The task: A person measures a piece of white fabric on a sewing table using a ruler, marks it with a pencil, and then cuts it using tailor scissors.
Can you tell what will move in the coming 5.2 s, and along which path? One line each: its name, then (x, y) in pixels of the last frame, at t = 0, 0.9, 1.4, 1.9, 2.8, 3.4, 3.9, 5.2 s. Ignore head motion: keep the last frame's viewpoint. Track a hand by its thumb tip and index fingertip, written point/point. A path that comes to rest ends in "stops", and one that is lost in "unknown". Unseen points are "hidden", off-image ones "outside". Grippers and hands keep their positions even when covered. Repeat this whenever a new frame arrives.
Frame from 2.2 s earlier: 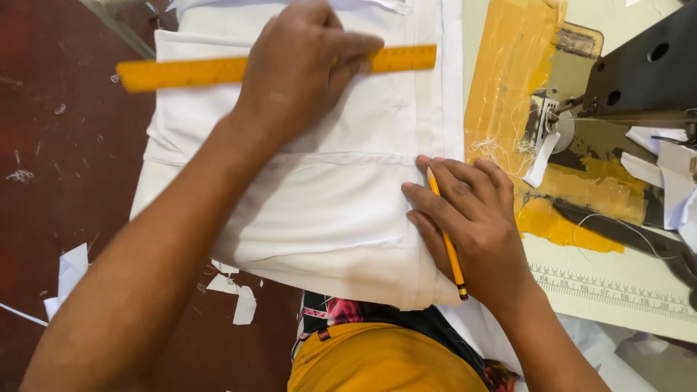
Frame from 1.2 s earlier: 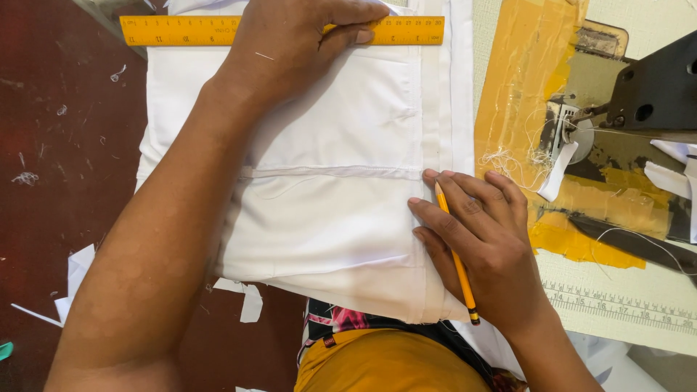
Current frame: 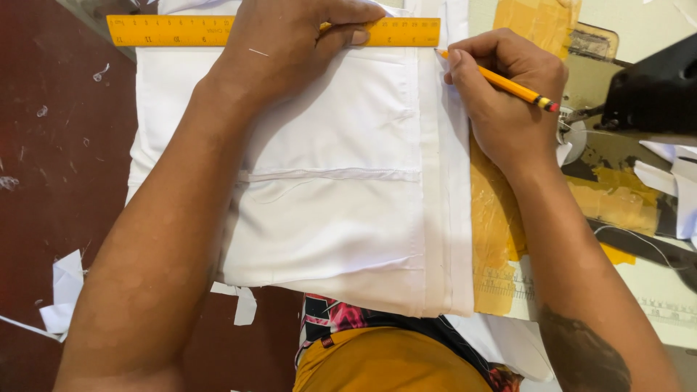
yellow ruler: (273, 32) (400, 113) (422, 109) (424, 113) (425, 120) (424, 119) hidden (426, 162)
yellow pencil: (498, 79) (468, 236) (522, 260) (500, 178) (482, 81) (487, 204) (480, 224) (478, 106)
white fabric garment: (307, 166) (314, 167) (318, 170) (312, 163) (312, 161) (308, 161) (315, 151) (318, 157)
left hand: (361, 31)/(375, 12) (409, 186)/(414, 65) (433, 179)/(432, 58) stops
right hand: (457, 52)/(453, 55) (428, 222)/(428, 198) (509, 233)/(490, 173) (480, 168)/(475, 135) (472, 72)/(461, 70) (472, 198)/(456, 184) (456, 235)/(454, 214) (466, 94)/(446, 89)

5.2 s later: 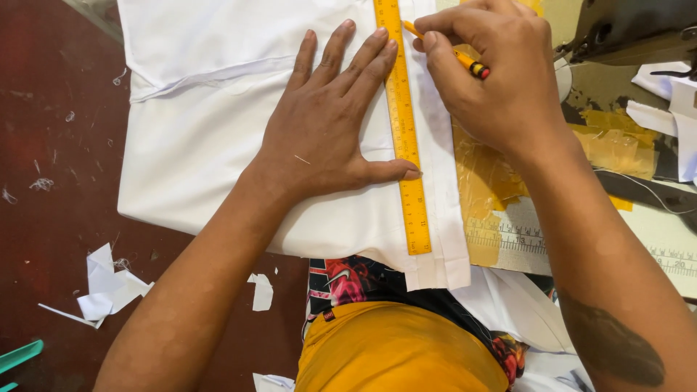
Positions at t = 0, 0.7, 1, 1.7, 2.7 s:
yellow ruler: (401, 114) (401, 116) (401, 115) (408, 152) (408, 153)
yellow pencil: (446, 49) (477, 191) (479, 232) (481, 196) (475, 210)
left hand: (421, 175)/(394, 45) (420, 177)/(392, 45) (420, 178)/(393, 44) (429, 214)/(399, 87) (428, 214)/(399, 88)
right hand: (432, 36)/(414, 36) (456, 181)/(437, 166) (457, 212)/(438, 204) (461, 190)/(457, 166) (449, 199)/(438, 181)

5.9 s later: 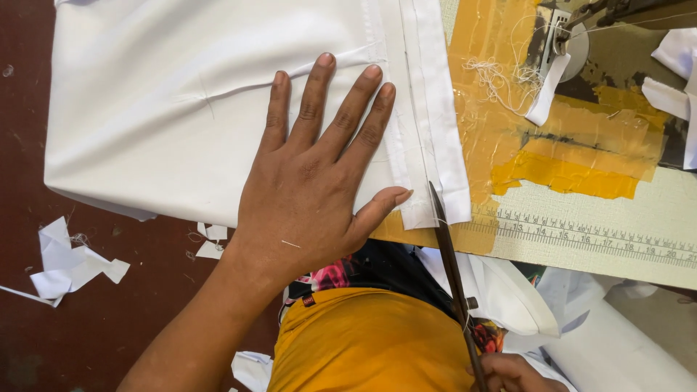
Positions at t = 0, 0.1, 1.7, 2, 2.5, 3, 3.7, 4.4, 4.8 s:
black tailor scissors: hidden hidden hidden (459, 305) (457, 291) (455, 285) (451, 275) (448, 266) (445, 250)
white fabric garment: (256, 82) (256, 82) (250, 90) (253, 88) (255, 88) (252, 90) (249, 95) (254, 92) (253, 88)
left hand: (411, 189)/(392, 87) (411, 190)/(391, 88) (413, 193)/(389, 92) (413, 194)/(391, 91) (415, 203)/(395, 101) (401, 183)/(396, 103) (402, 192)/(393, 110) (406, 196)/(396, 114) (406, 195)/(396, 116)

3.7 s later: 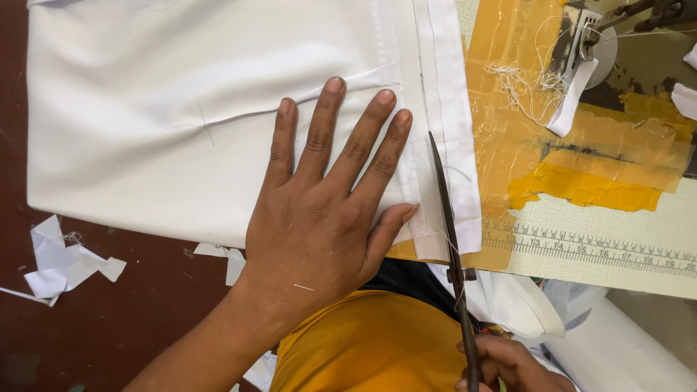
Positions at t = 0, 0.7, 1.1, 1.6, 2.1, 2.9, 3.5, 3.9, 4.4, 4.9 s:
black tailor scissors: (457, 275) (455, 267) (452, 251) (448, 238) (449, 239) (441, 210) (441, 211) (441, 203) (437, 188) (436, 176)
white fabric garment: (251, 100) (256, 96) (255, 92) (254, 86) (254, 93) (256, 102) (252, 106) (250, 109) (249, 117) (252, 126)
left hand: (416, 203)/(408, 116) (420, 206)/(412, 120) (421, 206)/(411, 122) (411, 143)/(388, 11) (413, 155)/(389, 26) (420, 188)/(396, 66) (409, 121)/outside (407, 128)/outside (414, 147)/(396, 15) (418, 160)/(400, 32)
right hand: outside/(466, 343) (459, 374)/(461, 334) (462, 358)/(459, 326) (450, 346)/(454, 314) (462, 342)/(459, 312) (446, 314)/(449, 291) (455, 316)/(450, 290) (456, 308)/(450, 282) (453, 292)/(445, 269) (450, 278)/(443, 261)

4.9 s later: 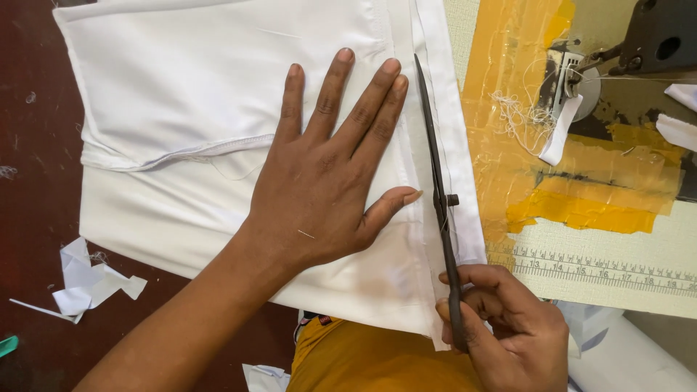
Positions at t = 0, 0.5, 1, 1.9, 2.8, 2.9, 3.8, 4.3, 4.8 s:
black tailor scissors: (441, 200) (445, 202) (440, 183) (434, 156) (435, 128) (432, 112) (433, 102) (429, 92) (427, 88)
white fabric garment: (274, 163) (274, 159) (274, 145) (271, 139) (276, 134) stops
left hand: (422, 190)/(403, 80) (407, 99)/outside (406, 106)/outside (404, 106)/outside unknown
right hand: (457, 297)/(451, 281) (454, 296)/(451, 280) (450, 280)/(445, 264) (451, 256)/(441, 241) (435, 221)/(438, 216) (433, 208)/(436, 206) (453, 191)/(446, 192) (439, 183)/(437, 184) (438, 180)/(433, 180)

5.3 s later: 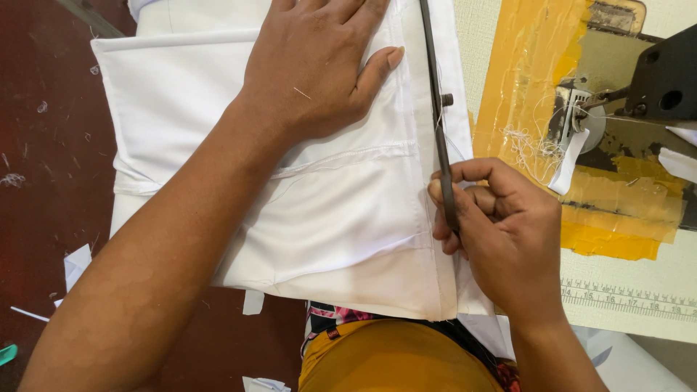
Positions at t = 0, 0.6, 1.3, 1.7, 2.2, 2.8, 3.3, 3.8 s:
black tailor scissors: (437, 100) (433, 76) (429, 62) (432, 60) (477, 114) (589, 258) (671, 247) (673, 266)
white fabric garment: (292, 159) (292, 159) (289, 158) (288, 159) (291, 159) (300, 160) (304, 171) (306, 173)
left hand: (398, 50)/outside (397, 51)/outside (396, 49)/outside (396, 47)/outside (391, 39)/outside (382, 66)/(366, 35) (423, 215)/(416, 128) (359, 141)/(376, 80)
right hand: (444, 183)/(440, 190) (442, 156)/(435, 170) (436, 141)/(434, 155) (446, 136)/(448, 153) (504, 207)/(498, 195) (615, 360)/(613, 314) (623, 314)/(627, 280) (575, 356)/(577, 345)

